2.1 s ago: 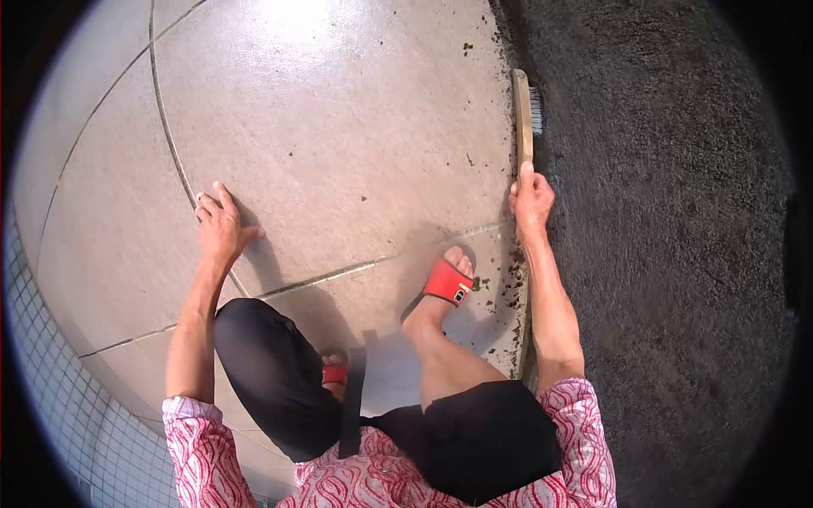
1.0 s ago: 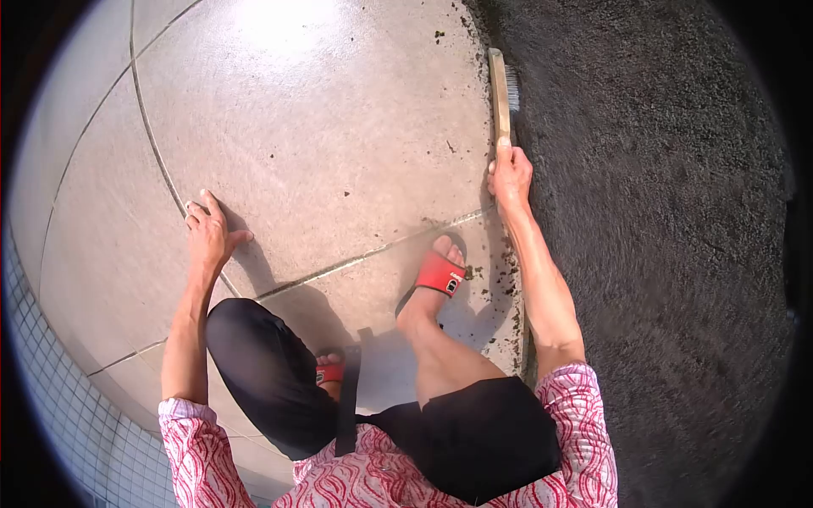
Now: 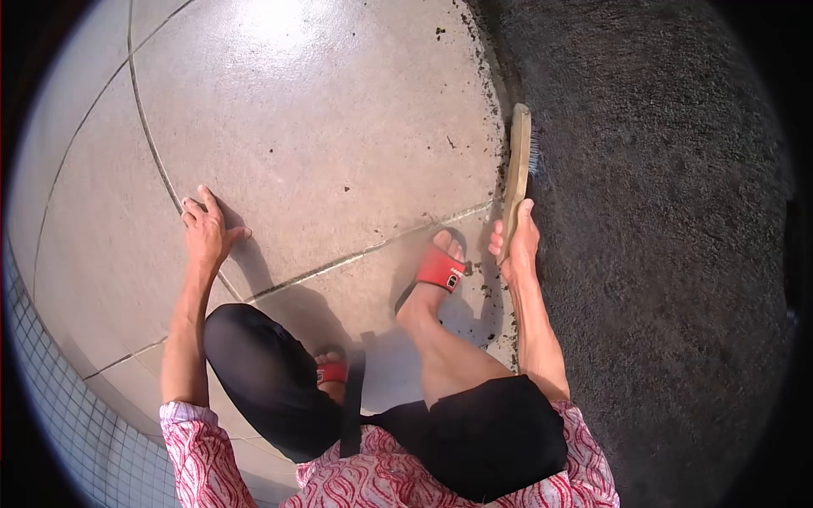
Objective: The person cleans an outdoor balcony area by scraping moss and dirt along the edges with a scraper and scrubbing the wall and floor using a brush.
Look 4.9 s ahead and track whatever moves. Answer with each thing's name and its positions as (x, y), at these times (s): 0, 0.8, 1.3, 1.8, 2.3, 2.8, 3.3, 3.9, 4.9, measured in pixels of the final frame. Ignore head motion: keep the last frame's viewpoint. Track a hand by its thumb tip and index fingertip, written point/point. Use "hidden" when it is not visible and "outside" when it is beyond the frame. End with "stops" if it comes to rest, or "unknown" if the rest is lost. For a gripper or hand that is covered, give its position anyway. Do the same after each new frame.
wooden-handled wire brush: (518, 175) (513, 214) (501, 111) (340, 111) (381, 140) (509, 189) (483, 137) (467, 53) (503, 80)
left hand: (239, 233)/(199, 186) (241, 236)/(200, 187) (249, 231)/(198, 190) (248, 233)/(197, 188) (250, 231)/(202, 186) (247, 229)/(200, 187) (248, 235)/(196, 192) (288, 182)/(227, 142) (338, 80)/(283, 41)
right hand: (524, 201)/(507, 209) (508, 246)/(502, 256) (503, 133)/(489, 156) (358, 137)/(379, 139) (399, 174)/(405, 197) (509, 213)/(492, 236) (480, 171)/(472, 185) (461, 93)/(460, 88) (504, 117)/(515, 105)

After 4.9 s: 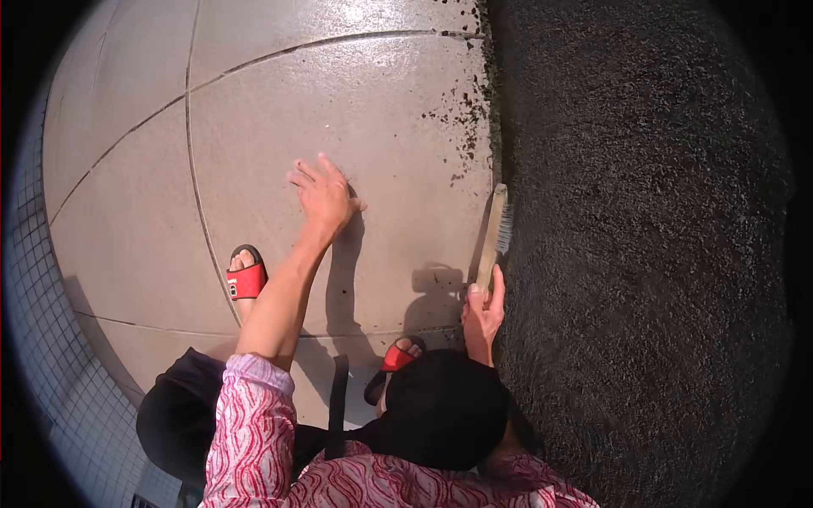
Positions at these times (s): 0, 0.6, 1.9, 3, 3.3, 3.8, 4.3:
wooden-handled wire brush: (492, 244) (487, 257) (488, 169) (486, 221) (485, 192) (488, 202) (477, 292)
right hand: (475, 284)/(496, 266) (472, 284)/(483, 268) (478, 200)/(490, 185) (473, 252)/(485, 238) (475, 220)/(484, 204) (478, 235)/(488, 221) (451, 319)/(469, 306)

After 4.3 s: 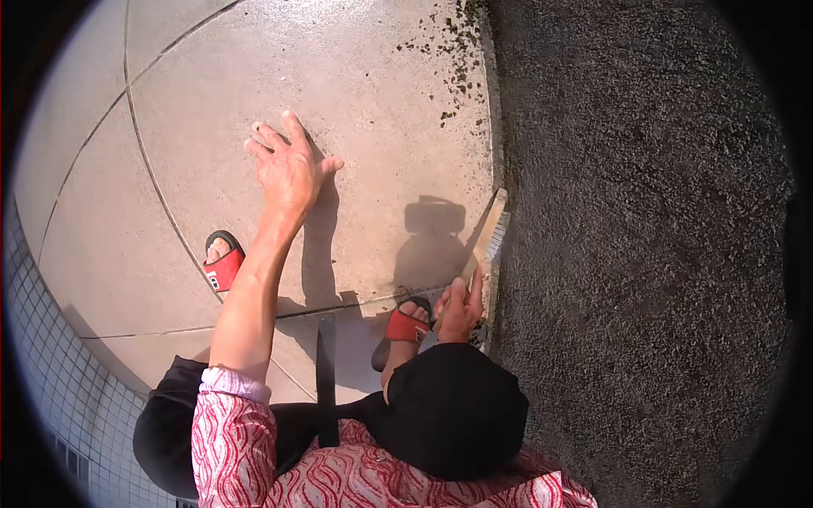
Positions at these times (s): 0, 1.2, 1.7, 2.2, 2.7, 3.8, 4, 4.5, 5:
wooden-handled wire brush: (483, 246) (360, 182) (302, 186) (301, 39) (418, 218) hidden hidden hidden (170, 125)
metal scraper with wooden handle: hidden (444, 423) (444, 423) (444, 423) (444, 423) (441, 423) (443, 421) (470, 435) (452, 417)
left hand: (331, 162)/(285, 116) (307, 213)/(277, 201) (302, 229)/(299, 228) (321, 81)/(299, 89) (417, 236)/(401, 249) (478, 366)/(464, 373) (481, 358)/(468, 365) (464, 319)/(447, 324) (187, 147)/(174, 152)
right hand: (456, 280)/(475, 262) (360, 216)/(358, 227) (417, 356)/(414, 355) (356, 362)/(354, 356) (288, 411)/(291, 406) (445, 421)/(443, 423) (444, 420)/(444, 422) (476, 436)/(465, 430) (458, 420)/(455, 404)

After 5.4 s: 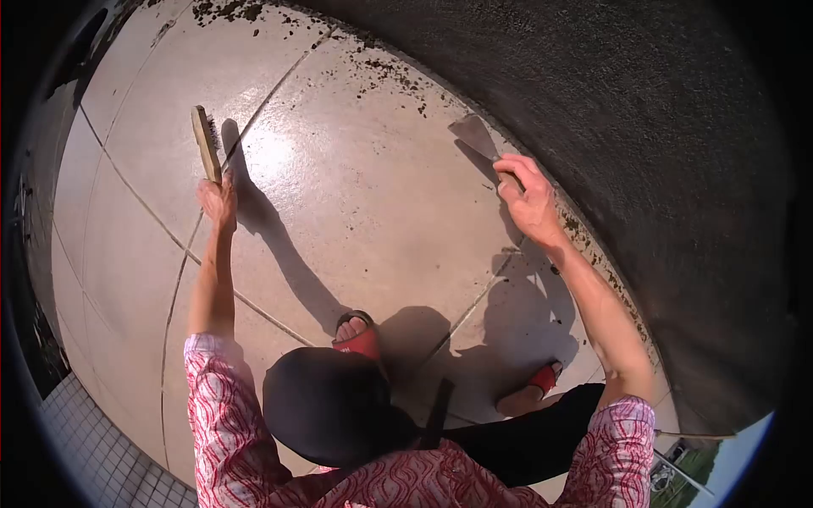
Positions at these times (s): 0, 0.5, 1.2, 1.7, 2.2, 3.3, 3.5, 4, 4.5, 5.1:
metal scraper with wooden handle: (492, 155) (527, 154) (529, 181) (498, 143) (482, 129) (436, 95) (401, 65) (377, 51) (419, 69) (376, 38)
left hand: (230, 172)/(216, 187) (226, 163)/(203, 160) (210, 172)/(191, 169) (218, 174)/(195, 173) stops
right hand: (507, 185)/(502, 161) (544, 162)/(548, 153) (531, 192)/(537, 184) (503, 151)/(506, 143) (488, 135)/(488, 128) (436, 96)/(440, 91) (402, 65)/(408, 68) (380, 55)/(383, 44) (417, 76)/(423, 75) (374, 40)/(380, 42)

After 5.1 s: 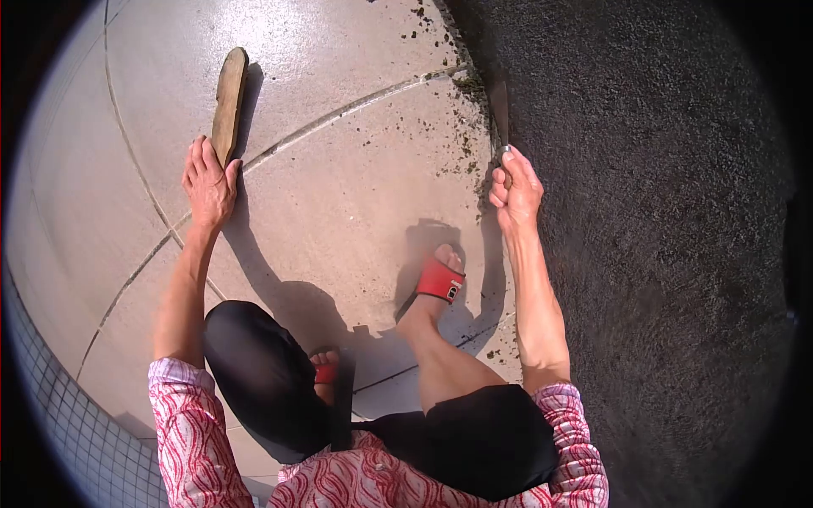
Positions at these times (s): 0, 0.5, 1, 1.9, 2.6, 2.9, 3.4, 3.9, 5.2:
metal scraper with wooden handle: (504, 137) (491, 118) (452, 114) (480, 107) (446, 135) (469, 160) (484, 112) (484, 139) (482, 156)
right hand: (507, 155)/(505, 147) (493, 135)/(496, 123) (472, 122)/(474, 112) (489, 114)/(483, 107) (467, 150)/(458, 148) (484, 175)/(485, 165) (497, 128)/(498, 123) (493, 158)/(494, 139) (492, 180)/(495, 157)

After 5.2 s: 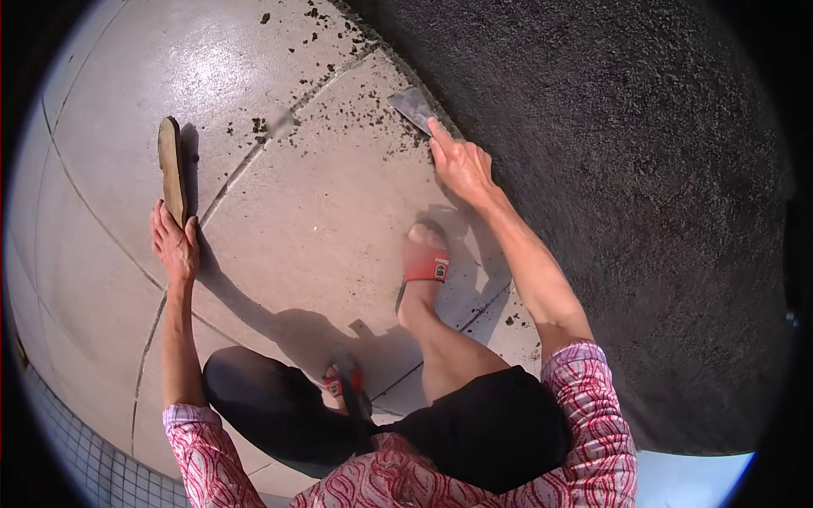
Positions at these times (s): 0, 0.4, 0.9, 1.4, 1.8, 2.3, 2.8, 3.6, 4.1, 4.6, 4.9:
wooden-handled wire brush: (173, 180) (184, 175) (384, 166) (471, 166) (401, 75) (380, 47) (407, 83) (475, 180) (453, 148) (423, 108) (392, 67)
metal scraper with wooden handle: (427, 126) (412, 169) (398, 169) (384, 170) stops
left hand: (189, 217)/(163, 202) (184, 219)/(172, 210) (392, 197)/(407, 204) (495, 204)/(489, 207) (431, 98)/(425, 114) (409, 67)/(404, 83) (434, 114)/(428, 124) (488, 218)/(477, 221) (471, 189)/(461, 192) (444, 151)/(435, 152) (418, 103)/(411, 100)
right hand: (437, 146)/(434, 121) (418, 201)/(419, 179) (404, 240)/(400, 218) (500, 210)/(495, 201) (435, 115)/(434, 103) (422, 94)/(419, 80) (438, 123)/(438, 108) (487, 223)/(490, 205) (472, 190)/(472, 175) (445, 153)/(446, 141) (416, 106)/(418, 95)

